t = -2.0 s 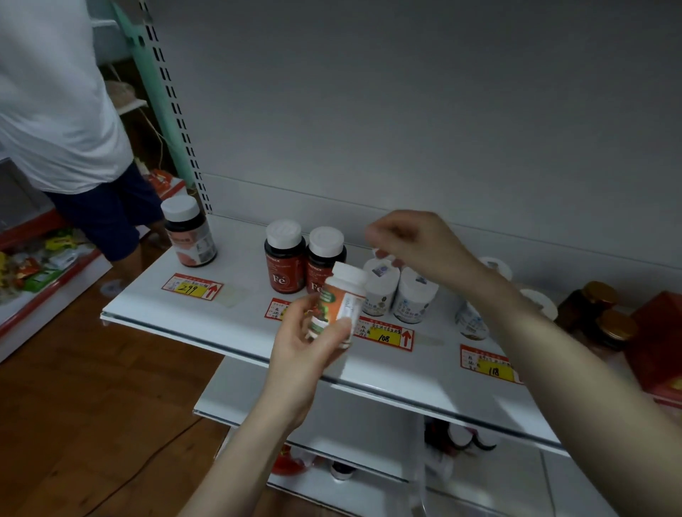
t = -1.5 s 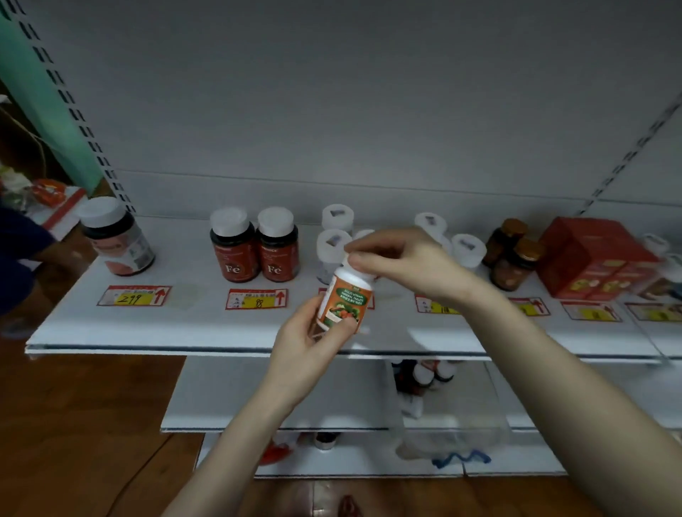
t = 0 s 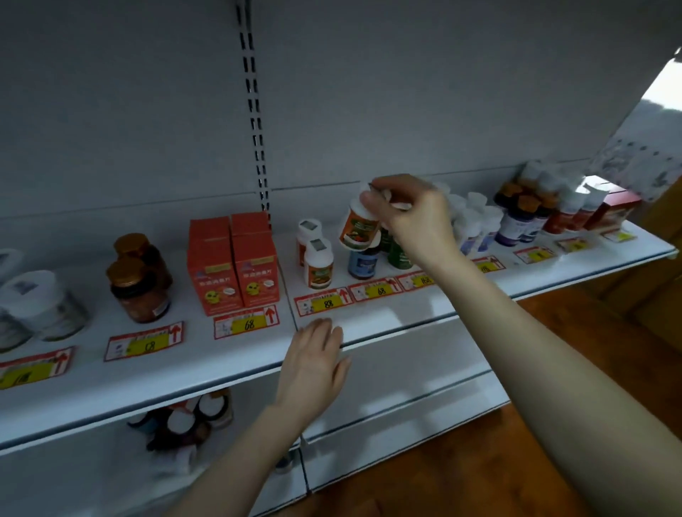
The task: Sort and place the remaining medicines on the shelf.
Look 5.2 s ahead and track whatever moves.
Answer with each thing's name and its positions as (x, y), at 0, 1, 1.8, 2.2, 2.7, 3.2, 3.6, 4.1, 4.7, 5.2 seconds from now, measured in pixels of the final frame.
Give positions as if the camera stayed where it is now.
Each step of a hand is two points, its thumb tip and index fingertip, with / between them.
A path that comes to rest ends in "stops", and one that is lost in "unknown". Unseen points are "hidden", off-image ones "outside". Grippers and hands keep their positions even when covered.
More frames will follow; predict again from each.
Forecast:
white bottle with orange and green label: (362, 222) (300, 216) stops
red medicine box with yellow cartoon: hidden hidden hidden (171, 395) (171, 395) (171, 395) (169, 396) (171, 449) (154, 460) (153, 463)
left hand: (346, 356)/(336, 340) (344, 346)/(337, 331) (347, 341)/(340, 338) (275, 434)/(271, 430) outside (142, 504)/(140, 503) (142, 505)/(143, 502) (150, 499)/(133, 458) (154, 492)/(119, 466) (156, 492)/(122, 466)
right hand: (364, 190)/(367, 180) (294, 210)/(294, 202) (299, 192)/(294, 193) (254, 272)/(250, 275) (185, 461)/(191, 446) (180, 425)/(193, 400) (173, 405)/(192, 373) (180, 460)/(189, 419) (205, 397)/(210, 379) (206, 395)/(216, 371)

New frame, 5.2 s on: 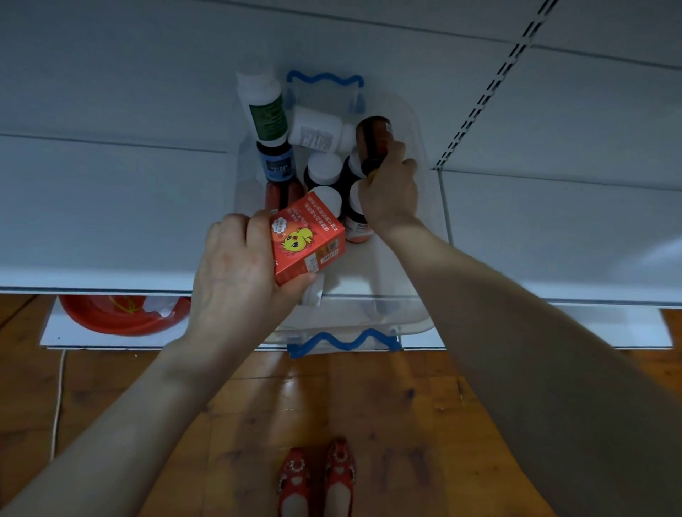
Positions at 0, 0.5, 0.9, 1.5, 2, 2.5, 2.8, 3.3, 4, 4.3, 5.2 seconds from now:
red medicine box with yellow cartoon: (305, 238) (308, 260) (351, 354) hidden hidden hidden hidden hidden hidden hidden hidden
amber bottle with gold cap: (375, 146) (369, 198) (567, 345) hidden hidden hidden hidden hidden hidden outside outside
left hand: (306, 279)/(261, 224) (309, 306)/(258, 237) (370, 436)/(282, 312) unknown
right hand: (373, 178)/(391, 147) (377, 209)/(387, 185) (645, 342)/(648, 277) unknown

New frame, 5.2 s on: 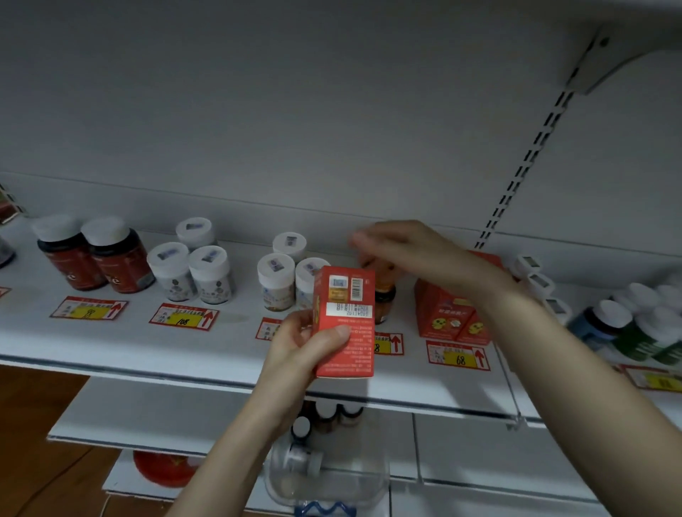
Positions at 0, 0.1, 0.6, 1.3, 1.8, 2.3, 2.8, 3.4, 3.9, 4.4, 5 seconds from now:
red medicine box with yellow cartoon: (344, 322) (350, 323) (386, 335) (436, 295) (419, 309) (445, 342) (490, 350) (498, 207) (460, 214) (456, 218) (443, 240)
left hand: (353, 341)/(338, 308) (373, 339)/(341, 301) (371, 350)/(367, 324) (441, 362)/(398, 299) (378, 296)/(361, 270) (428, 351)/(414, 292) (474, 358)/(467, 299) (439, 397)/(434, 385) stops
right hand: (349, 235)/(343, 254) (355, 257)/(347, 274) (407, 289)/(394, 282) (482, 278)/(452, 274) (454, 359)/(421, 309) (497, 294)/(470, 276) (508, 308)/(490, 294) (525, 184)/(518, 176) (469, 184)/(463, 180) (466, 194)/(459, 186) (443, 234)/(451, 239)

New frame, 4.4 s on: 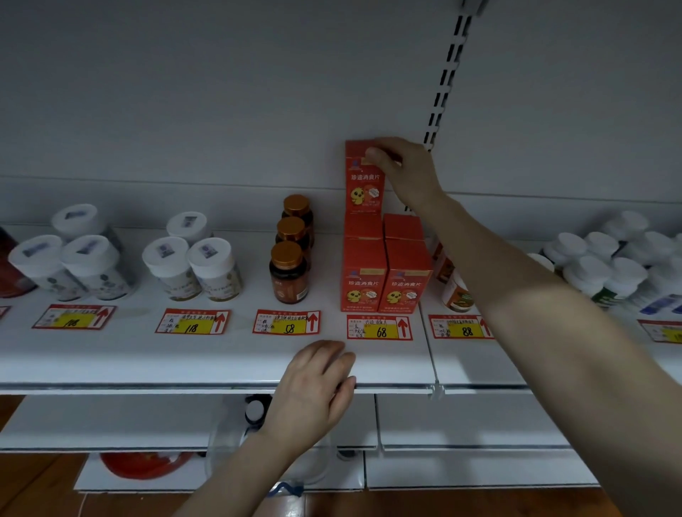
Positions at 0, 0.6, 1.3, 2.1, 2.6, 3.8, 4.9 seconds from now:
red medicine box with yellow cartoon: (364, 179) (359, 204) (360, 207) (361, 205) (361, 205) hidden hidden
dark Fe bottle with red label and white cap: (270, 400) (270, 400) (270, 400) (270, 400) (270, 400) (276, 402) (241, 458)
dark bottle with pink and white label and white cap: (298, 391) (298, 391) (298, 391) (298, 391) (298, 391) (298, 394) (287, 400)
left hand: (351, 375)/(350, 360) (351, 376)/(350, 359) (351, 375)/(349, 360) (349, 385)/(346, 377) (226, 516)/(222, 509) (282, 400)/(278, 371) (249, 465)/(245, 437)
right hand: (370, 150)/(366, 142) (357, 198)/(371, 203) (338, 205)/(363, 196) (386, 187)/(380, 194) (295, 360)/(295, 350) (304, 394)/(307, 374) (284, 402)/(294, 374)

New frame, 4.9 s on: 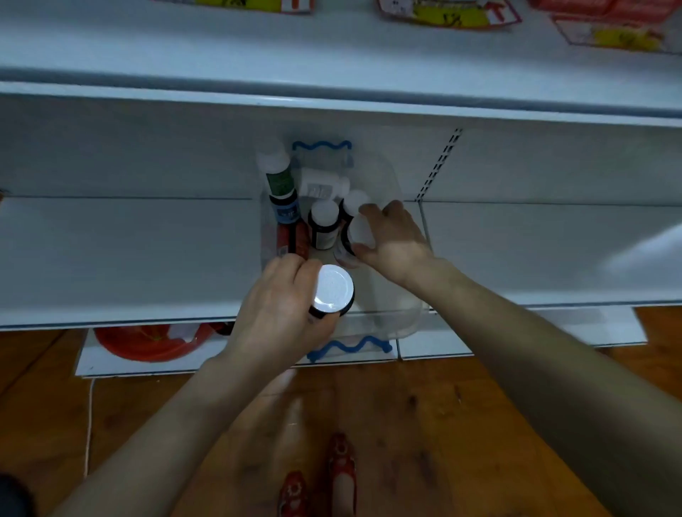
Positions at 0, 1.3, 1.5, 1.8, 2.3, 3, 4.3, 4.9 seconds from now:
dark bottle with pink and white label and white cap: (359, 239) hidden hidden hidden hidden hidden hidden outside

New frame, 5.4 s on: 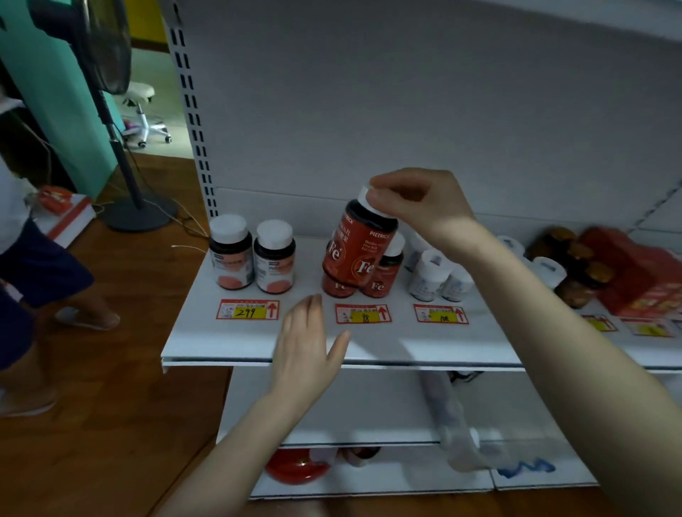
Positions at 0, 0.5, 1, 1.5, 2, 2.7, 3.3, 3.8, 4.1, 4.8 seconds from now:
dark Fe bottle with red label and white cap: (360, 240) (378, 170) (351, 214) (346, 220) (344, 221) (348, 223) (348, 223) hidden hidden hidden
left hand: (349, 328)/(317, 300) (352, 342)/(328, 343) (350, 345)/(326, 338) (352, 337)/(327, 337) (352, 343)/(326, 335) (375, 367)/(354, 369) outside outside outside (468, 415)/(460, 393)
right hand: (367, 189)/(365, 177) (378, 144)/(379, 127) (341, 200)/(338, 187) (337, 215)/(335, 203) (335, 219)/(329, 205) (390, 210)/(385, 214) (561, 429)/(554, 432) (668, 458)/(651, 451) (603, 439)/(592, 432) (494, 443)/(491, 425)

